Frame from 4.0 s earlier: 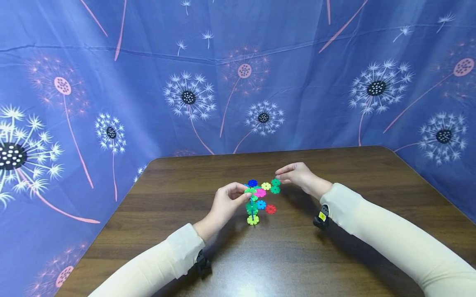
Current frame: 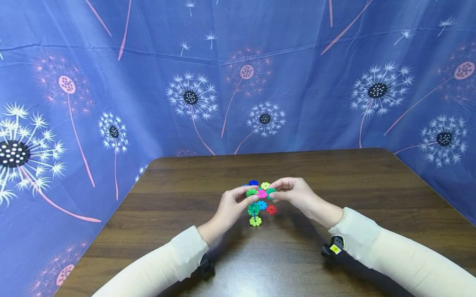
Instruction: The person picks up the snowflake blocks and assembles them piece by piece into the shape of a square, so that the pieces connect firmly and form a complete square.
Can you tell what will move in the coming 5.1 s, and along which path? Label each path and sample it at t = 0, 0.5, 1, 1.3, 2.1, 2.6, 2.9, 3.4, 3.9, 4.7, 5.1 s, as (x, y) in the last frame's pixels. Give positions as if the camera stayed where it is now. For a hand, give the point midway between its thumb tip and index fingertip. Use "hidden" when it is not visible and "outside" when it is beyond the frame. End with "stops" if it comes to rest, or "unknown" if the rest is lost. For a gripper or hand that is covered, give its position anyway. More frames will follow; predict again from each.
red snowflake block: (271, 210) (271, 210) (271, 210) (271, 210) (271, 210) (271, 210) (271, 210) (271, 210) (277, 204) (280, 195) (279, 197)
left hand: (263, 193) (270, 196) (272, 196) (272, 197) (268, 196) (267, 196) (268, 195) (268, 195) (268, 195) (269, 196) (273, 199)
right hand: (274, 195) (276, 196) (275, 196) (273, 195) (280, 192) (276, 202) (273, 207) (276, 211) (280, 205) (283, 195) (280, 196)

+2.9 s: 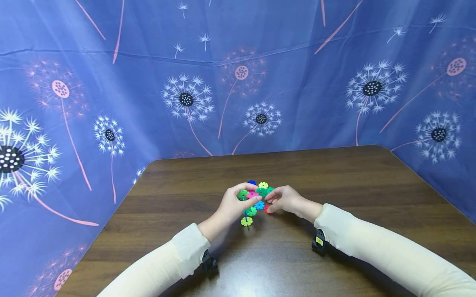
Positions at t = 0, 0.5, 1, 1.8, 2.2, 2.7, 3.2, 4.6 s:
red snowflake block: (268, 210) (268, 209) (273, 203) (276, 195) (275, 196) (273, 196) (266, 193) (261, 194)
right hand: (271, 207) (273, 211) (277, 205) (279, 194) (277, 196) (273, 194) (277, 188) (263, 206)

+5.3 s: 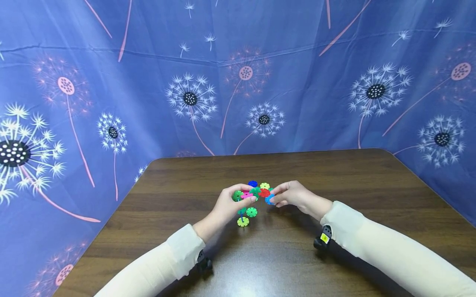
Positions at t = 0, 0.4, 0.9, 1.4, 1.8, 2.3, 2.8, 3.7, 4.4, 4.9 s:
multicolored snowflake block assembly: (242, 208) (244, 208) (244, 208) (245, 207) (248, 208) (246, 208) (246, 208) (250, 207) (252, 210) (255, 213)
light blue snowflake block: (270, 200) (275, 194) (276, 192) (277, 191) (278, 191) (277, 188) (275, 185) (275, 185) (268, 186) (262, 188)
left hand: (259, 196) (260, 196) (260, 195) (263, 195) (265, 196) (264, 195) (271, 191) (274, 191) (271, 191) (267, 194)
right hand: (274, 200) (279, 194) (281, 193) (280, 191) (281, 190) (279, 189) (277, 187) stops

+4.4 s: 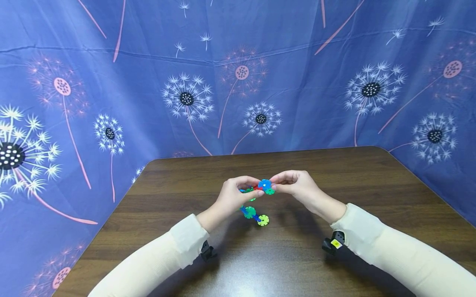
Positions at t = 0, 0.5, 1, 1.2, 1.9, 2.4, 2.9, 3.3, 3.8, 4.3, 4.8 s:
light blue snowflake block: (265, 185) (259, 187) (256, 192) (254, 194) stops
green snowflake block: (270, 191) (270, 191) (270, 191) (269, 190) (271, 192) (266, 194) (263, 194) stops
left hand: (268, 190) (264, 193) (262, 198) (260, 197) stops
right hand: (275, 186) (277, 184) (273, 188) (273, 190) (275, 193) (270, 193) (267, 192) (264, 194) (265, 188) (259, 178) (254, 179)

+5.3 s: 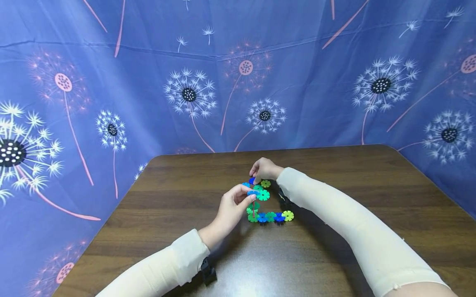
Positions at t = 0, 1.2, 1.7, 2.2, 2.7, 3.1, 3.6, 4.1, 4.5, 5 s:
light blue snowflake block: (252, 193) (249, 189) (249, 189) (248, 189) (248, 188) (245, 189) (240, 191) stops
green snowflake block: (263, 196) (259, 191) (259, 191) (258, 191) (258, 191) (253, 189) (249, 192) stops
dark blue snowflake block: (253, 181) (267, 182) (270, 188) (268, 190) (267, 190) (263, 187) (259, 190) stops
left hand: (259, 197) (256, 194) (256, 194) (255, 194) (255, 192) (266, 189) (262, 192) stops
right hand: (257, 181) (270, 185) (273, 189) (271, 192) (270, 191) (267, 190) (267, 188) (260, 211) (260, 213) (263, 204)

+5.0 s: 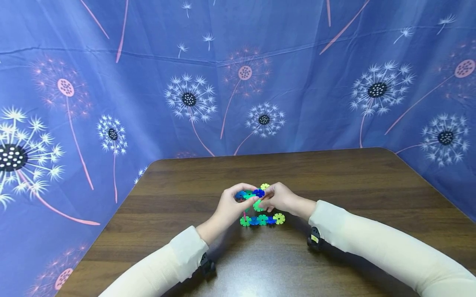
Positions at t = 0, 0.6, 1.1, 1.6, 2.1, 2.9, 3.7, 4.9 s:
green snowflake block: (259, 206) (268, 188) stops
right hand: (264, 207) (274, 185) (275, 186) (275, 186) (273, 187) (274, 183) (260, 195) (263, 194)

